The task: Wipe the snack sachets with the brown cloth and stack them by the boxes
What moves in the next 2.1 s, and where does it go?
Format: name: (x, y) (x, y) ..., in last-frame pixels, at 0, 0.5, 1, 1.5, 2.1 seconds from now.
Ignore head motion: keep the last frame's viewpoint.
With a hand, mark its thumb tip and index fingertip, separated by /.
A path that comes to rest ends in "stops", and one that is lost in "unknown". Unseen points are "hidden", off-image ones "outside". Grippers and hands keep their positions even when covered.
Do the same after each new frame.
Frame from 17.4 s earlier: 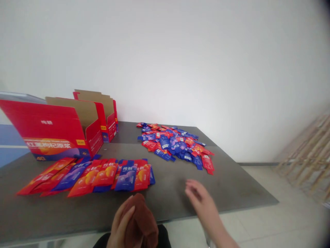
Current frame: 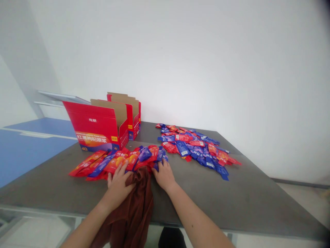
brown cloth: (133, 210) (141, 207) (142, 199) (144, 201) (144, 204)
small stack of blue and red sachets: (160, 155) (154, 150) (138, 144) (143, 145) (143, 145)
left hand: (132, 181)/(134, 177) (137, 193)/(139, 187) (135, 196)/(136, 186) (136, 195)/(137, 185) (138, 194)/(137, 185)
right hand: (152, 169)/(156, 162) (150, 159)/(154, 153) (137, 146)/(139, 142) (169, 150)/(171, 143) (184, 168)/(184, 162)

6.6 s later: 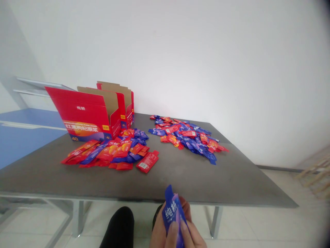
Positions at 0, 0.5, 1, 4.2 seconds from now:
brown cloth: hidden hidden (205, 196) (198, 203)
blue snack sachet: hidden (163, 185) (152, 154) (149, 153)

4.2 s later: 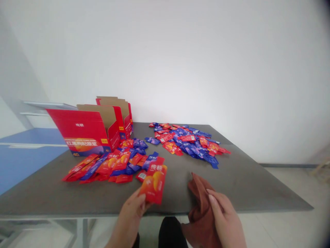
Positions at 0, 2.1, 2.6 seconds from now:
brown cloth: (201, 214) (205, 184) (205, 198)
red and orange snack sachet: (154, 183) hidden (134, 176)
red and orange snack sachet: (173, 148) (182, 168) (189, 184)
left hand: (146, 195)/(150, 195) (186, 157)/(182, 148) (187, 162)/(182, 156)
right hand: (210, 197)/(206, 194) (206, 188)/(208, 182) (207, 181)/(208, 179)

